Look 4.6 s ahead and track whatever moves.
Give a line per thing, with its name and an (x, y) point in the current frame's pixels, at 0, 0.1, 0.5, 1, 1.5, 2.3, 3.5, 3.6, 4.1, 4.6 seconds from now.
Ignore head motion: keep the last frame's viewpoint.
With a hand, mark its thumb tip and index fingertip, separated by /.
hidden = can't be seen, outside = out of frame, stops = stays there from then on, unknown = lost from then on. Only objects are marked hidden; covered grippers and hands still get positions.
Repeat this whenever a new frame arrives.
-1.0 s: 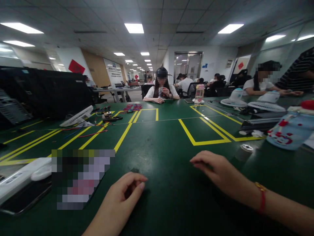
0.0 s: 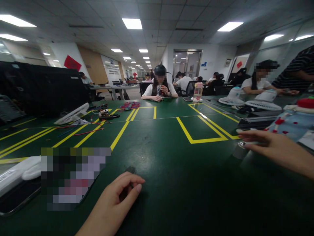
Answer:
small silver cylindrical motor: (240, 151) (240, 151) (236, 149) (170, 174) (178, 172) hidden (245, 149) stops
tiny metal gear: hidden hidden hidden (171, 169) (170, 177) (170, 181) hidden hidden hidden hidden
left hand: (141, 184)/(145, 185) (141, 184)/(145, 185) (142, 184)/(146, 185) (149, 179)/(153, 174) (168, 175)/(171, 174) (143, 173)/(144, 171) (143, 176)/(145, 174) stops
right hand: (244, 142)/(241, 136) (243, 142)/(244, 139) (238, 155)/(236, 143) (174, 187)/(170, 157) (182, 184)/(174, 165) (218, 159)/(221, 141) (245, 142)/(250, 143) (244, 142)/(250, 143) (244, 142)/(246, 142) (243, 149)/(241, 140)

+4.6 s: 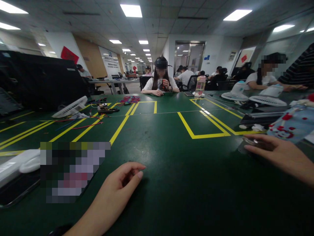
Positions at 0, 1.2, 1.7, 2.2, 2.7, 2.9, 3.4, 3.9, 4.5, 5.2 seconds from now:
small silver cylindrical motor: (247, 146) (182, 169) (227, 143) (252, 146) (252, 146) (252, 146) (252, 146) (253, 146) (175, 169) (180, 168)
left hand: (143, 172)/(146, 169) (167, 170)/(172, 171) (145, 167)/(149, 164) (139, 168)/(140, 169) (141, 169)/(143, 172) (142, 170)/(144, 173) (141, 171)/(145, 174) (142, 172)/(145, 175) (143, 172)/(147, 173) (168, 167)/(171, 168)
right hand: (247, 145)/(245, 136) (183, 182)/(177, 163) (224, 149)/(226, 136) (198, 171)/(194, 152) (248, 136)/(249, 135) (258, 138)/(260, 138) (260, 139)/(259, 138) (257, 141)/(257, 138) (176, 176)/(170, 160) (182, 178)/(178, 163)

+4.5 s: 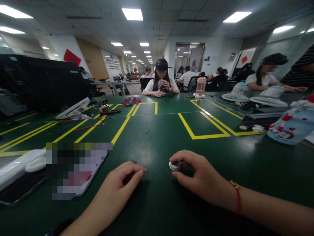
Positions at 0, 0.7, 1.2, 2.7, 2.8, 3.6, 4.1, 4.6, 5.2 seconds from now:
small silver cylindrical motor: (175, 168) (180, 167) (207, 150) (251, 144) (251, 144) (251, 144) (207, 151) (176, 169) (182, 170)
tiny metal gear: hidden (171, 168) (173, 175) hidden hidden hidden hidden (176, 165) (174, 175)
left hand: (144, 171)/(148, 172) (169, 166)/(171, 167) (159, 168)/(163, 165) (147, 169)/(149, 173) (147, 169)/(149, 174) (147, 170)/(150, 175) (147, 169)/(150, 175) (166, 165)/(171, 160) (170, 173)/(174, 177)
right hand: (176, 175)/(171, 159) (182, 177)/(178, 162) (206, 156)/(206, 143) (253, 135)/(257, 136) (253, 136)/(257, 136) (259, 138)/(256, 137) (211, 154)/(207, 141) (177, 185)/(175, 155) (183, 181)/(178, 165)

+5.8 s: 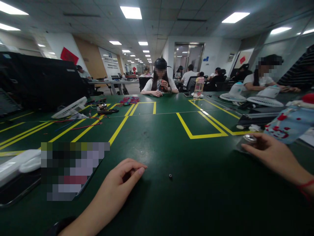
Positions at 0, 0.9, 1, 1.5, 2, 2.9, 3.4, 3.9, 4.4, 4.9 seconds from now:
small silver cylindrical motor: (246, 144) (249, 144) (249, 144) (249, 144) (250, 144) (174, 167) (178, 168) (221, 148) (250, 145) (250, 145)
tiny metal gear: (170, 176) hidden hidden hidden hidden (173, 163) (171, 174) (170, 176) (170, 176) hidden
left hand: (143, 169)/(147, 171) (146, 169)/(150, 174) (147, 170)/(150, 174) (146, 172)/(151, 175) (146, 172)/(151, 175) (168, 165)/(174, 160) (168, 172)/(172, 173) (145, 169)/(149, 167) (146, 169)/(148, 174) (147, 171)/(149, 178)
right hand: (242, 145)/(246, 137) (229, 140)/(226, 135) (252, 134)/(251, 132) (255, 137)/(257, 137) (255, 140)/(253, 134) (176, 178)/(173, 158) (180, 178)/(175, 163) (220, 153)/(221, 141) (213, 163)/(209, 148) (228, 142)/(225, 138)

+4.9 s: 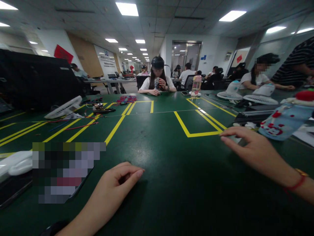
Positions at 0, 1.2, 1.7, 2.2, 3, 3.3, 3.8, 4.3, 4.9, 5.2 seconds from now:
small silver cylindrical motor: (247, 142) (247, 142) (214, 149) (174, 170) (176, 168) (176, 169) (248, 143) (253, 145) stops
tiny metal gear: hidden hidden hidden (174, 166) (165, 170) (169, 176) (166, 175) (166, 175) hidden hidden
left hand: (143, 171)/(145, 177) (142, 172)/(144, 179) (143, 171)/(145, 178) (166, 167)/(171, 161) (164, 170)/(167, 169) (166, 177)/(170, 173) (140, 173)/(145, 172) (142, 174)/(146, 177) (144, 176)/(149, 181) (144, 176)/(149, 181)
right hand: (224, 140)/(222, 136) (255, 137)/(253, 135) (217, 153)/(213, 139) (176, 184)/(172, 157) (176, 180)/(171, 164) (176, 180)/(172, 163) (244, 145)/(246, 137) (171, 180)/(167, 170) (257, 136)/(258, 136) unknown

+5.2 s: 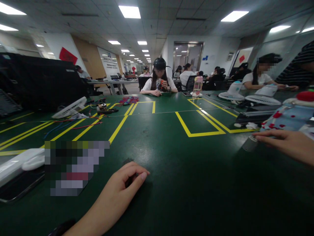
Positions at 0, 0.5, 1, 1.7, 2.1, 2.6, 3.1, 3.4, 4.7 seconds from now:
small silver cylindrical motor: (250, 143) (251, 143) (171, 164) (173, 164) (179, 163) (246, 141) (246, 141) (246, 141) hidden
tiny metal gear: hidden hidden hidden (172, 157) (171, 169) (170, 170) hidden hidden hidden
left hand: (146, 172)/(151, 177) (147, 173)/(151, 178) (145, 172)/(150, 175) (167, 154)/(171, 157) (168, 169)/(172, 169) (144, 164)/(147, 163) (142, 164)/(145, 163) (143, 163)/(146, 165) (142, 165)/(145, 167)

